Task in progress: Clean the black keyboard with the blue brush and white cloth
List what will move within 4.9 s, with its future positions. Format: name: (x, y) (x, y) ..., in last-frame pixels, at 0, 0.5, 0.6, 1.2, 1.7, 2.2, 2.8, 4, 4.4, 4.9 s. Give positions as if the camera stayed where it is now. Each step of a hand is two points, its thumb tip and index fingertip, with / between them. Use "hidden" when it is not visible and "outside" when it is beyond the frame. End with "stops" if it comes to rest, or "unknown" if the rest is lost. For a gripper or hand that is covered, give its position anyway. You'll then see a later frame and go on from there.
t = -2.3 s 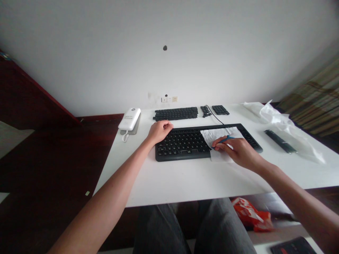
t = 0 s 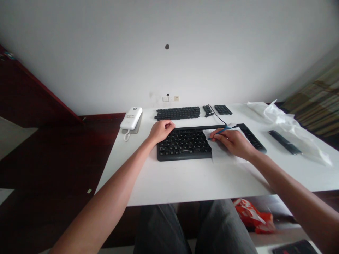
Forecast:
blue brush: (220, 133) (228, 126) (230, 125) (223, 131) (222, 134) (222, 134) (222, 132) (216, 127) stops
right hand: (215, 135)/(211, 139) (221, 130)/(218, 134) (223, 129)/(220, 133) (217, 135)/(213, 138) (216, 138)/(213, 141) (216, 138)/(213, 141) (215, 135)/(212, 140) (212, 130)/(208, 134) stops

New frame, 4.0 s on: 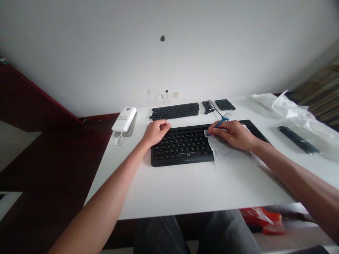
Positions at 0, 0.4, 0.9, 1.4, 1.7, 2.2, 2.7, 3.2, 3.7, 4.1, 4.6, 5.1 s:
blue brush: (217, 126) (219, 128) (218, 126) (219, 128) (218, 128) (223, 120) (222, 123) (219, 123) (218, 123) (218, 124) (231, 119) (232, 111)
white cloth: (230, 148) (232, 150) (231, 149) (232, 151) (231, 149) (230, 146) (230, 146) (229, 146) (229, 146) (229, 147) (243, 147) (233, 144)
left hand: (171, 125)/(170, 130) (171, 125)/(170, 130) (170, 123)/(170, 127) (161, 122)/(166, 112) (160, 122)/(165, 112) (161, 124)/(167, 114) (161, 124)/(168, 116) (162, 124)/(169, 117) (162, 123)/(169, 117) stops
right hand: (212, 130)/(208, 134) (213, 133)/(210, 137) (213, 131)/(209, 135) (213, 133)/(210, 137) (213, 133)/(212, 138) (217, 124)/(214, 128) (214, 127)/(212, 132) (213, 126)/(210, 130) (214, 127)/(209, 131) (213, 128)/(210, 132) (224, 123)/(222, 128) (225, 114)/(222, 120)

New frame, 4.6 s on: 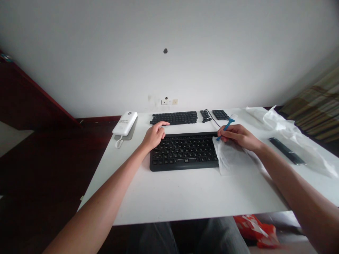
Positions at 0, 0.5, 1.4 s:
blue brush: (226, 128) (227, 121) (220, 131)
white cloth: (237, 155) (228, 152) (228, 152)
right hand: (220, 132)/(218, 137) (221, 124)/(218, 129) (213, 135)/(212, 139)

